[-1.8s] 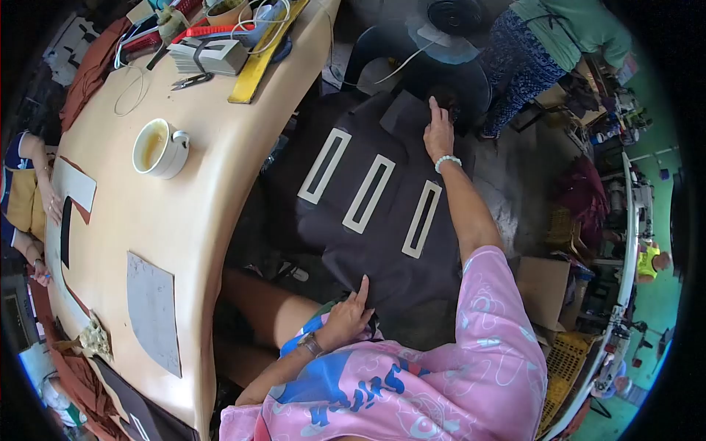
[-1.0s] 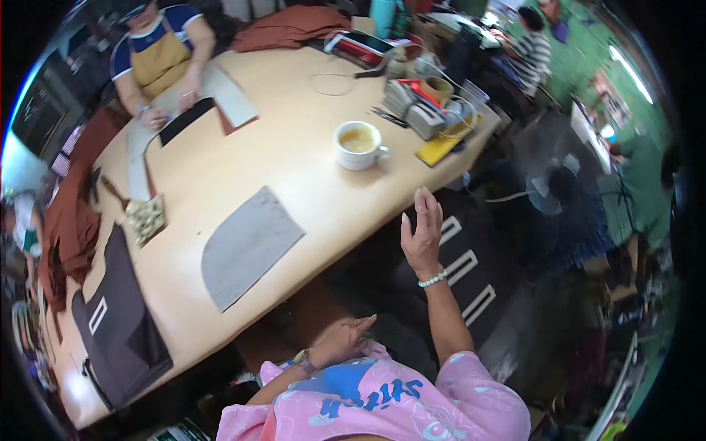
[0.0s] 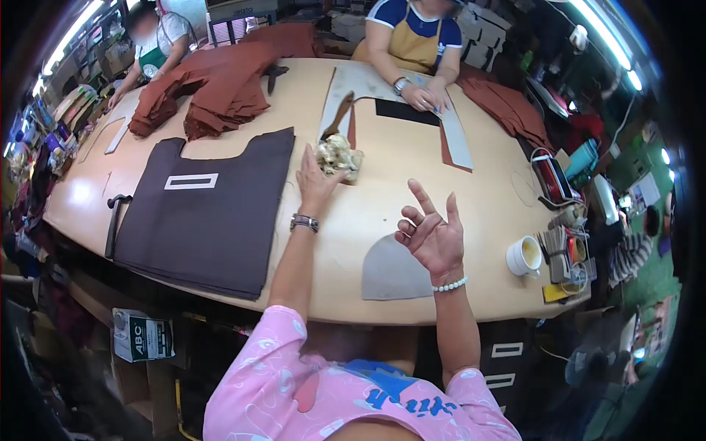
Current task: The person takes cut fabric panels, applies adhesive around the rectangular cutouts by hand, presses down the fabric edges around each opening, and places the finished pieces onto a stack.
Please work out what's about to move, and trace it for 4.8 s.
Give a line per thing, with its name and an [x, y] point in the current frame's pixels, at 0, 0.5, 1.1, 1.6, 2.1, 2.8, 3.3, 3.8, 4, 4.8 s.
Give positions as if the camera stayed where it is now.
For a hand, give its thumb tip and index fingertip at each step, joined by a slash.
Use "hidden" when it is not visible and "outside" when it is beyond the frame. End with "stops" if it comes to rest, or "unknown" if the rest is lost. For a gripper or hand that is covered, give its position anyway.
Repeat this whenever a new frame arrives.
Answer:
left hand: [345, 172]/[307, 144] [332, 179]/[312, 150] [328, 177]/[311, 149] [335, 180]/[307, 147] [343, 177]/[309, 146] stops
right hand: [454, 194]/[411, 180] [349, 140]/[333, 142] [341, 156]/[337, 154] [357, 161]/[342, 163] [369, 151]/[352, 150] [362, 167]/[356, 169] [365, 176]/[358, 153] [368, 182]/[360, 163] [370, 191]/[363, 171] [361, 187]/[365, 173]

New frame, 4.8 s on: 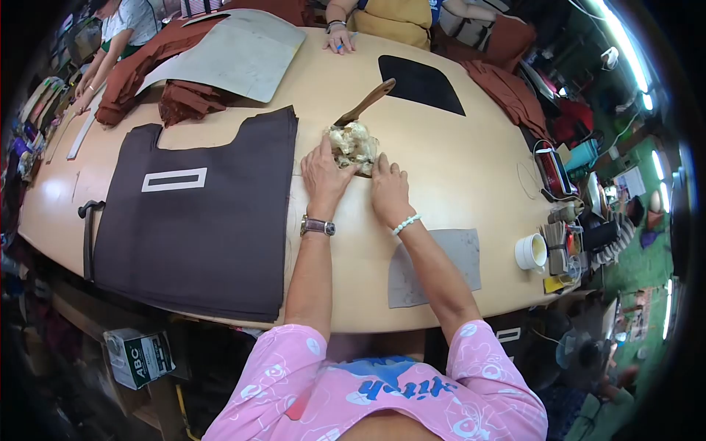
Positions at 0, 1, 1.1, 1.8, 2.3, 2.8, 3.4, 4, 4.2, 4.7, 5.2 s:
dark fabric panel with white-framed cutout: [190, 217] [190, 217] [190, 217] [190, 217] [190, 217] [190, 217] [181, 220] [290, 277] [330, 296] [431, 306] [441, 297]
left hand: [356, 165]/[327, 134] [358, 164]/[327, 132] [357, 163]/[327, 132] [357, 166]/[328, 133] [361, 164]/[325, 134] [335, 165]/[309, 139] [273, 211]/[259, 199] [390, 306]/[384, 287] [428, 321]/[427, 301] [425, 316]/[422, 287] [407, 298]/[403, 272]
right hand: [376, 180]/[379, 162] [370, 180]/[379, 162] [370, 180]/[379, 163] [373, 181]/[380, 161] [430, 195]/[424, 173] [464, 274]/[490, 259] [467, 278]/[488, 263] [399, 265]/[436, 228] [437, 258]/[473, 231] [505, 254]/[530, 234] [514, 245]/[530, 223]

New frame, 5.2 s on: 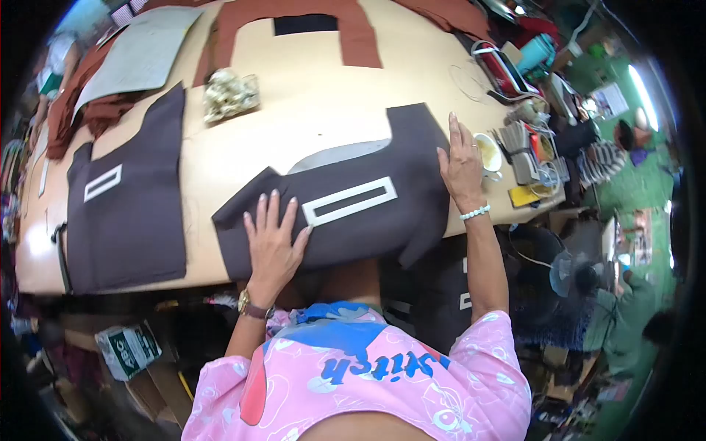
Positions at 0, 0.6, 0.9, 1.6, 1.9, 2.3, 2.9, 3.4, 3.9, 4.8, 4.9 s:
right hand: [443, 148]/[456, 117] [462, 161]/[480, 151] [494, 143]/[504, 144] [449, 190]/[428, 169] [398, 213]/[378, 189] [397, 207]/[395, 181] [395, 202]/[389, 176] [392, 206]/[378, 176] [361, 219]/[349, 187] [328, 228]/[313, 200] [329, 228]/[310, 202]

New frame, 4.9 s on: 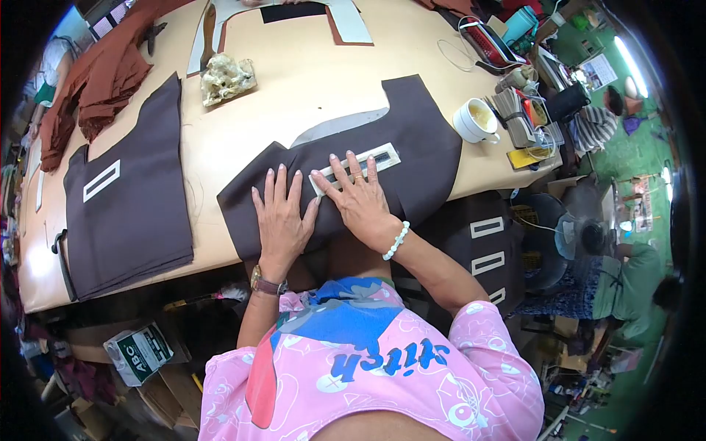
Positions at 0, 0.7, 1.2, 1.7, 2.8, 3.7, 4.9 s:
right hand: [337, 196]/[316, 172] [407, 179]/[396, 149] [402, 172]/[398, 145] [402, 172]/[401, 147] [337, 207]/[324, 177] [386, 170]/[385, 149] [392, 175]/[386, 155]

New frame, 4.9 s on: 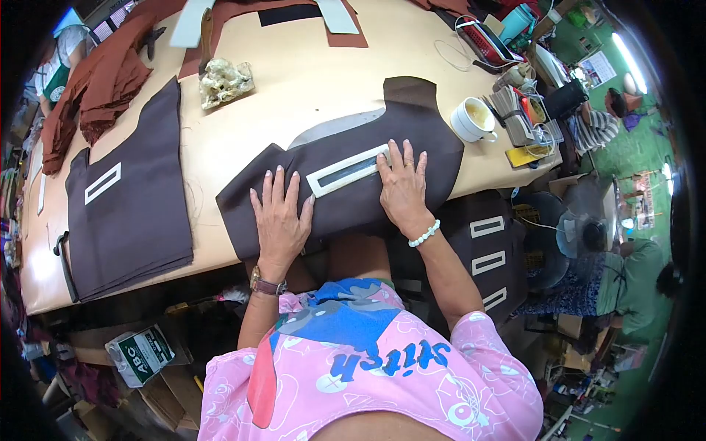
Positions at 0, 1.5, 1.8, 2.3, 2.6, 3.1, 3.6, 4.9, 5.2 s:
right hand: [389, 175]/[383, 154] [392, 179]/[385, 155] [389, 179]/[386, 154] [390, 181]/[388, 153] [392, 181]/[387, 153] [386, 180]/[384, 153] [399, 170]/[400, 143] [422, 122]/[438, 104] [430, 119]/[437, 99]

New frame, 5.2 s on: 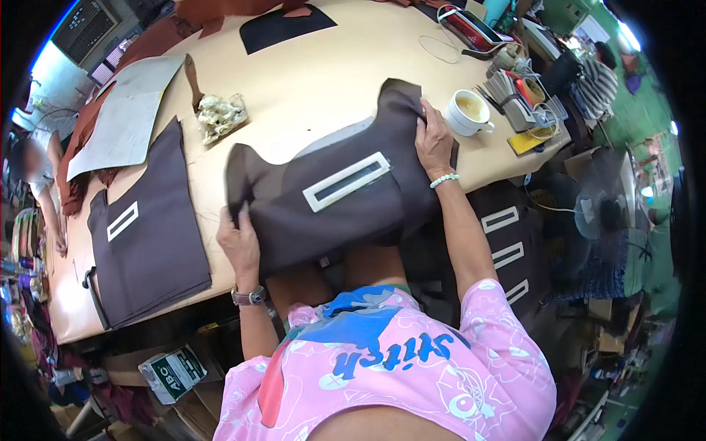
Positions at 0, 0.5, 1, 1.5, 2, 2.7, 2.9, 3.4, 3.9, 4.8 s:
dark fabric panel with white-framed cutout: [351, 206] [385, 193] [534, 356] [508, 269] [506, 241] stops
dark fabric panel with white-framed cutout: [148, 240] [148, 240] [148, 240] [148, 240] [148, 240] [148, 240] [148, 240] [148, 240] [148, 240] [134, 252]
left hand: [243, 206]/[238, 200] [243, 174]/[243, 163] [504, 349]/[505, 344] [469, 248]/[465, 243] [436, 220]/[423, 210] [372, 190]/[394, 179] [325, 190]/[344, 173] [240, 190]/[261, 188] [182, 194]/[193, 195] [160, 213]/[165, 213]
right hand: [420, 120]/[423, 99] [508, 144]/[533, 132] [577, 362]/[592, 357] [555, 236]/[567, 225] [534, 191]/[552, 182] [458, 244]/[427, 137] [429, 219]/[377, 118] [317, 159]/[265, 135] [225, 192]/[219, 166] [223, 245]/[218, 201]

